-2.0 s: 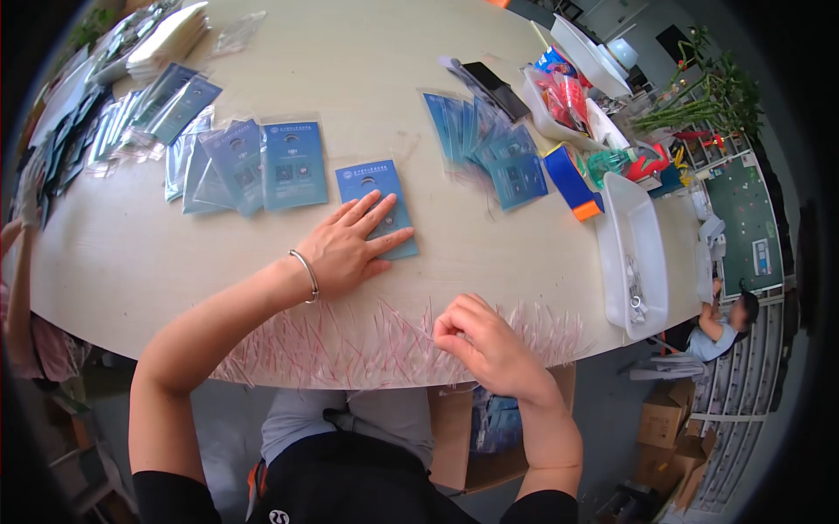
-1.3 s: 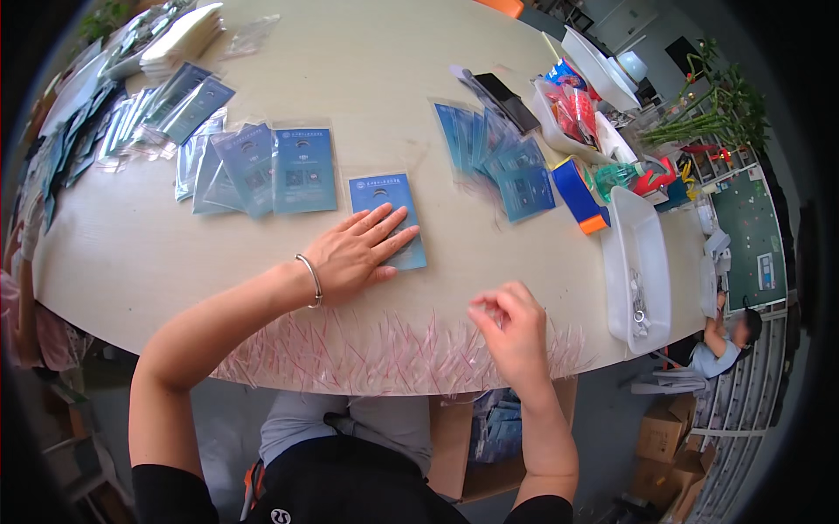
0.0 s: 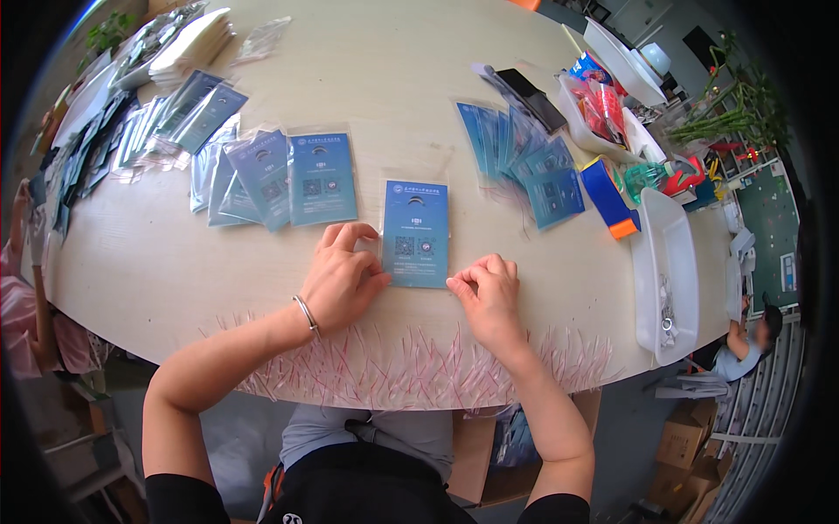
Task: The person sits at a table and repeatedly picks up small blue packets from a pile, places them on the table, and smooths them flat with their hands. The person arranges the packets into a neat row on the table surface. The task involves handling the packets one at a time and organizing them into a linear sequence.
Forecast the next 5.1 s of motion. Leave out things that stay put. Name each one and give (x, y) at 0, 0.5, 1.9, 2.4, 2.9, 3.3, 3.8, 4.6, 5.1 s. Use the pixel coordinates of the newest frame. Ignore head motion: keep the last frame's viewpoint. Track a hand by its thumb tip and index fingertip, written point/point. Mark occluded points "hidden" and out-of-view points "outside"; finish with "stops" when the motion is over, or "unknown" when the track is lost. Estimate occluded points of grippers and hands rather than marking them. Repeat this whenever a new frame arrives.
blue card packet in clear sleeve: (416, 233) (415, 233) (407, 205) (387, 183) (352, 162) (347, 174) stops
blue card packet in clear sleeve: (554, 195) (554, 195) (533, 231) (495, 237) (433, 223) (421, 228) stops
thin pink peel-off strip: hidden hidden hidden hidden hidden (424, 291) (433, 295) (498, 370) hidden
left hand: (381, 278)/(372, 275) (377, 276)/(370, 272) (422, 310)/(441, 259) (413, 280)/(422, 217) (398, 234)/(406, 192) (423, 266)/(443, 226) (430, 278)/(449, 230) unknown
right hand: (447, 283)/(456, 284) (446, 281)/(456, 286) (474, 258)/(520, 228) (432, 280)/(476, 238) (426, 295)/(432, 235) (462, 284)/(461, 270) (462, 295)/(464, 287) (502, 381)/(508, 379) (515, 346)/(524, 335)

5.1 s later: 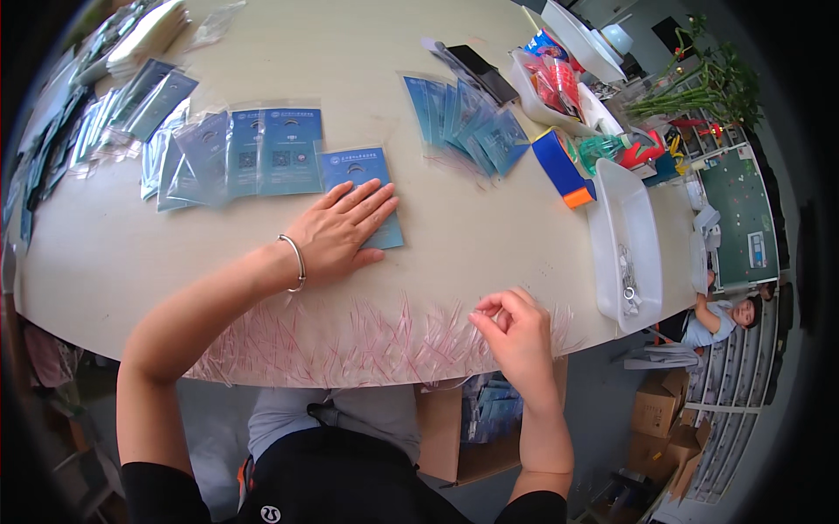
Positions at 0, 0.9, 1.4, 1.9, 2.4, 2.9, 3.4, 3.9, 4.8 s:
blue card packet in clear sleeve: (362, 196) (365, 203) (379, 202) (373, 210) (374, 210) (376, 209) (364, 186) (307, 143) (301, 144)
blue card packet in clear sleeve: (503, 141) (503, 141) (503, 141) (503, 141) (503, 141) (503, 141) (503, 141) (472, 202) (375, 196)
left hand: (379, 253)/(392, 196) (367, 255)/(381, 228) (334, 262)/(336, 250) (339, 263)/(331, 258) (336, 264)/(325, 261) (336, 258)/(342, 248) (380, 298)/(402, 236) (344, 235)/(349, 177) (380, 250)/(403, 215)
right hand: (470, 317)/(478, 305) (406, 264)/(409, 260) (405, 259)/(410, 256) (408, 267)/(415, 266) (407, 262)/(418, 268) (409, 264)/(431, 260) (433, 222)/(447, 209) (430, 248)/(467, 208) (412, 270)/(415, 258)

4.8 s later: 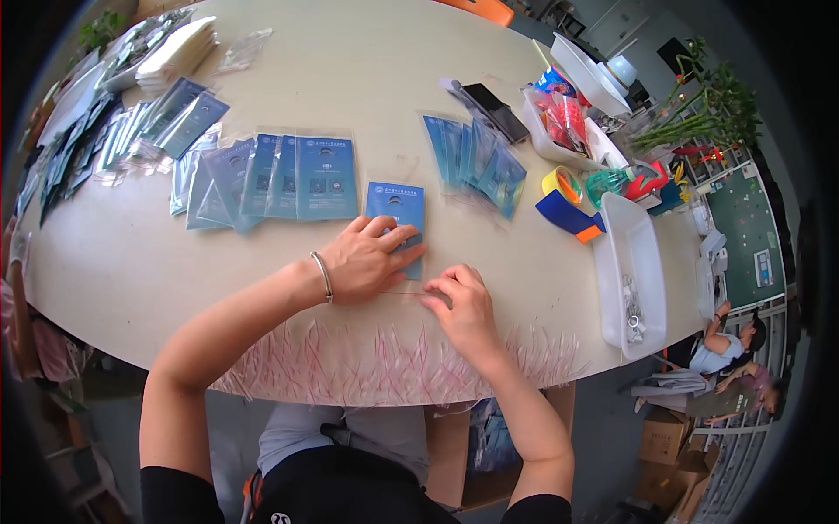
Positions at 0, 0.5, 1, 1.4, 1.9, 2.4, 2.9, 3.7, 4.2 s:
thin pink peel-off strip: (402, 293) (397, 332) (483, 373) hidden hidden hidden hidden hidden hidden
left hand: (398, 280)/(419, 247) (402, 275)/(421, 232) (400, 273)/(421, 229) (397, 271)/(418, 229) (389, 273)/(403, 248) (362, 284)/(361, 272) (361, 292)/(355, 287) (354, 291)/(365, 284) (398, 338)/(421, 281)
right hand: (427, 299)/(430, 288) (431, 345)/(439, 342) (484, 390)/(489, 388) (482, 325)/(488, 308) (425, 281)/(428, 276) (428, 285)/(432, 278) (424, 296)/(431, 296) (421, 293)/(438, 291) (445, 267)/(461, 249)

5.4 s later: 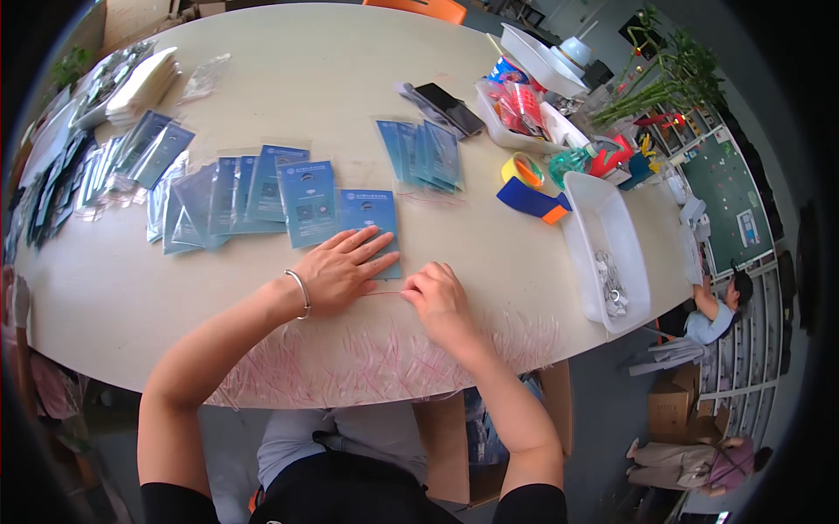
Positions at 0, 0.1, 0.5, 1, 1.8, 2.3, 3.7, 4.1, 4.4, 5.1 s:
blue card packet in clear sleeve: (368, 232) (369, 232) (369, 231) (367, 230) (368, 234) (376, 246) (379, 247) (375, 244) (353, 205) (298, 199)
blue card packet in clear sleeve: (442, 155) (442, 155) (442, 155) (442, 155) (442, 155) (442, 155) (442, 155) (442, 155) (446, 153) (361, 235)
thin pink peel-off strip: (384, 292) (384, 295) (527, 332) (520, 360) hidden hidden hidden hidden hidden hidden
right hand: (407, 292)/(410, 290) (402, 298)/(408, 296) (523, 343)/(526, 344) (533, 366)/(535, 367) (403, 292)/(403, 284) (406, 296)/(411, 293) (413, 297)/(427, 295) (412, 292)/(424, 280) (431, 192)/(457, 169) (410, 285)/(403, 272)

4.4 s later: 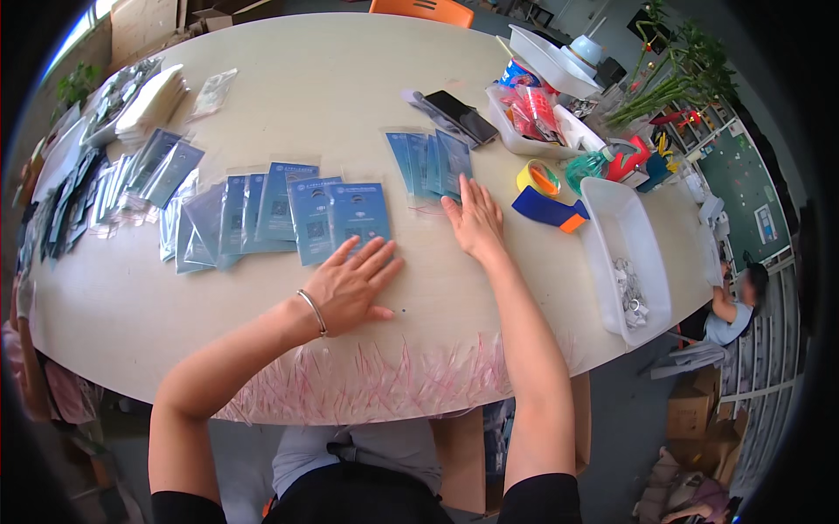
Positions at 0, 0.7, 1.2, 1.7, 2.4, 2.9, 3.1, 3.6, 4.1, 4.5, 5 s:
blue card packet in clear sleeve: (359, 223) (303, 219) stops
blue card packet in clear sleeve: (454, 164) (368, 252) (370, 254) (369, 252) (368, 255) (376, 257) stops
thin pink peel-off strip: hidden (389, 312) (398, 326) (407, 387) hidden hidden hidden hidden hidden hidden hidden
left hand: (386, 318)/(393, 259) (376, 306)/(396, 269) (377, 307)/(399, 271) (378, 305)/(401, 269) (370, 303)/(390, 276) (358, 327)/(359, 304) (367, 325)/(360, 315) (327, 397)/(350, 372) (351, 317)/(347, 307) (353, 309)/(345, 301) (348, 303)/(342, 295)
right hand: (440, 205)/(466, 179) (420, 301)/(413, 288) (415, 338)/(422, 334) (413, 413)/(414, 410) (417, 305)/(413, 288) (411, 304)/(415, 299) (410, 307)/(414, 302) (408, 309)/(413, 306) (410, 310)/(415, 306) (413, 308)/(420, 305) (412, 305)/(423, 308)

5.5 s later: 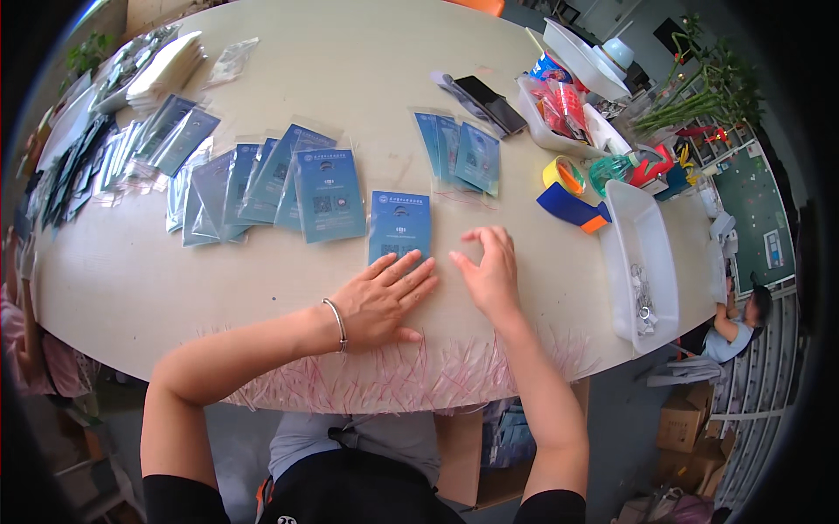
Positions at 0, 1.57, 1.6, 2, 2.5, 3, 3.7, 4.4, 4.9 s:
blue card packet in clear sleeve: (400, 236) (324, 199) stops
blue card packet in clear sleeve: (477, 159) (402, 223) (403, 224) (403, 224) (398, 226) (396, 225) (394, 223) (402, 236) (409, 248)
thin pink peel-off strip: hidden (381, 383) (379, 385) (455, 310) (526, 336) (523, 375) hidden hidden hidden
left hand: (416, 335)/(433, 275) (398, 288)/(425, 253) (398, 288)/(426, 254) (395, 287)/(420, 245) (388, 290)/(416, 247) unknown
right hand: (449, 254)/(467, 235) (390, 402)/(393, 397) (386, 403)/(389, 398) (452, 301)/(455, 293) (525, 326)/(530, 322) (528, 384)/(532, 381) (528, 329)/(534, 318) (436, 290)/(438, 285) (436, 301)/(442, 298)

